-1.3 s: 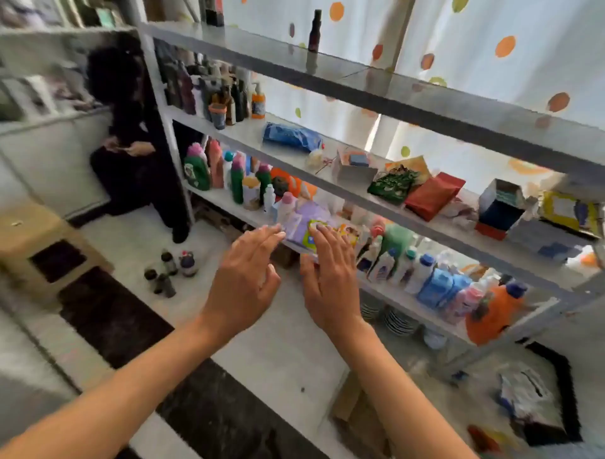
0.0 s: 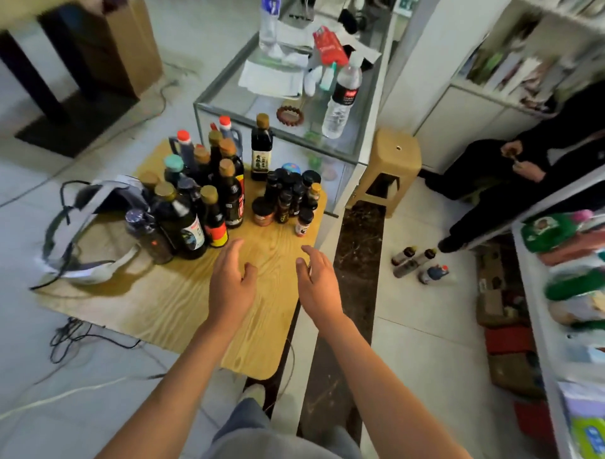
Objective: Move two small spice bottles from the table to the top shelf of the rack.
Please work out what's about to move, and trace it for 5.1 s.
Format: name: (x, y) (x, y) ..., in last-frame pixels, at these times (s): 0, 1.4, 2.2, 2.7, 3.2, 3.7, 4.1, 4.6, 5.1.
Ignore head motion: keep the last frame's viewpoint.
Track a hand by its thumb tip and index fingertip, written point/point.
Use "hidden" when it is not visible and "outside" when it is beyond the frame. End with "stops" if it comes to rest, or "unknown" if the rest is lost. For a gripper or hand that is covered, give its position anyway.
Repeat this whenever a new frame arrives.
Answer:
black-capped amber oil bottle: (283, 206) (297, 221) (515, 354) outside outside outside outside outside outside
chili powder shaker: (303, 222) (318, 224) (547, 370) outside outside outside outside outside outside
left hand: (247, 262)/(242, 238) (298, 233)/(291, 221) (517, 355)/(515, 322) outside outside outside outside outside outside
right hand: (300, 259)/(301, 246) (312, 230)/(313, 217) (538, 364)/(546, 355) outside outside outside outside outside outside

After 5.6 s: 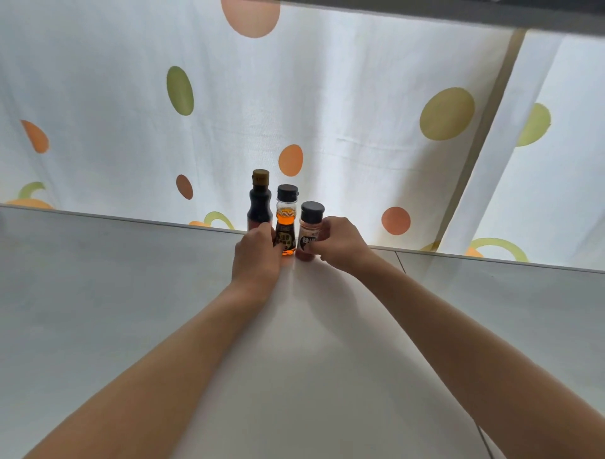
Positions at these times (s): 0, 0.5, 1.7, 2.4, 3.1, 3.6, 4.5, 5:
black-capped amber oil bottle: (285, 221) (284, 216) (282, 203) stops
chili powder shaker: (308, 231) (306, 224) (303, 212) stops
left hand: (280, 242)/(273, 239) (278, 244)/(275, 242) (333, 356)/(316, 335) outside unknown
right hand: (307, 248)/(311, 240) (304, 244)/(304, 234) (344, 342)/(354, 286) outside unknown

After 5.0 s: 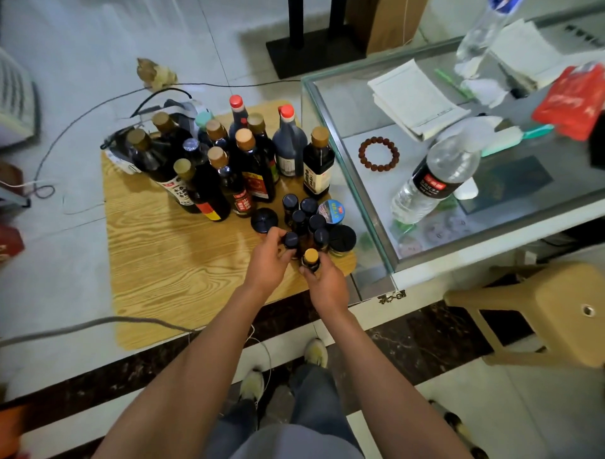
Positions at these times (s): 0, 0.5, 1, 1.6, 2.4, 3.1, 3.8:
black-capped amber oil bottle: (290, 244) (293, 299) outside hidden hidden hidden hidden
gold-capped sauce bottle with pink label: (310, 261) (328, 292) outside hidden hidden hidden hidden
left hand: (292, 251)/(289, 239) (304, 283)/(297, 267) outside unknown
right hand: (301, 266)/(309, 256) (320, 294)/(335, 282) outside unknown

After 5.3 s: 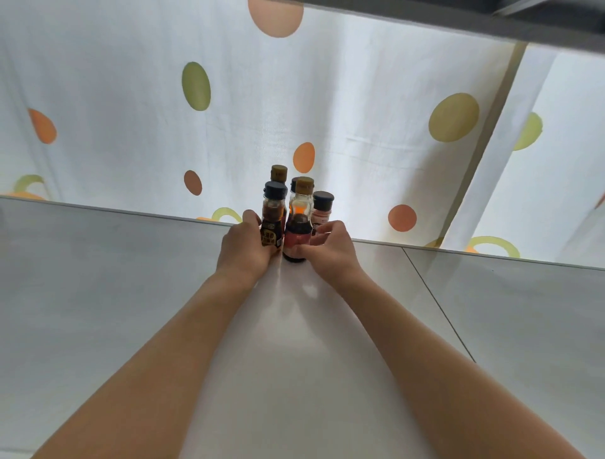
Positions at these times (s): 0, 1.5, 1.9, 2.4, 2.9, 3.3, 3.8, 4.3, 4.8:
left hand: (277, 245)/(260, 227) (260, 241)/(247, 227) (253, 279)/(248, 281) outside/(166, 455) unknown
right hand: (288, 250)/(316, 232) (307, 239)/(309, 251) (271, 260)/(275, 278) (213, 435)/(212, 403) unknown

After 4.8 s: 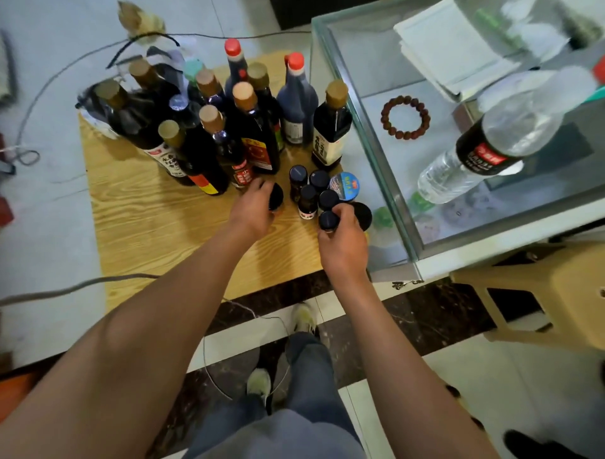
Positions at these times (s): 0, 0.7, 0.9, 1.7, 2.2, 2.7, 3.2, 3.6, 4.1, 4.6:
squat red spice jar with black lid: (272, 198) (289, 257) (299, 289) hidden hidden hidden hidden hidden hidden hidden
black-capped amber oil bottle: (328, 223) (330, 271) (342, 323) hidden hidden hidden hidden hidden hidden hidden
left hand: (272, 215)/(270, 185) (297, 260)/(292, 233) (309, 305)/(299, 260) unknown
right hand: (323, 230)/(334, 211) (324, 269)/(341, 251) (341, 311)/(361, 295) unknown

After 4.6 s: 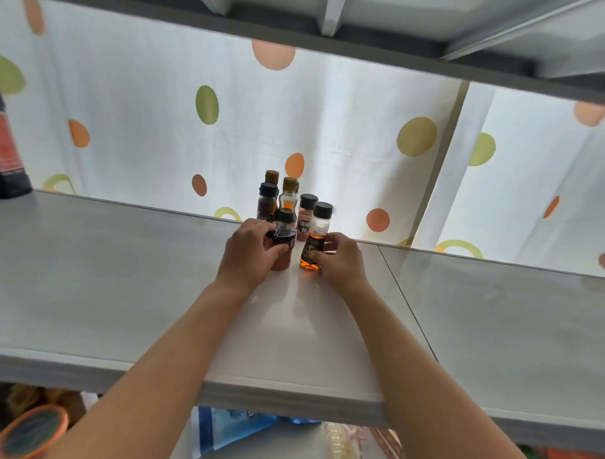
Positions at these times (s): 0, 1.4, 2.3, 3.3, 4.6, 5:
squat red spice jar with black lid: (280, 250) (275, 230) (307, 289) hidden hidden hidden
black-capped amber oil bottle: (315, 238) (306, 217) (346, 270) hidden hidden hidden
left hand: (284, 246)/(273, 225) (281, 236)/(267, 206) (291, 451)/(275, 392) unknown
right hand: (311, 254)/(315, 240) (299, 240)/(315, 231) (338, 427)/(332, 371) unknown

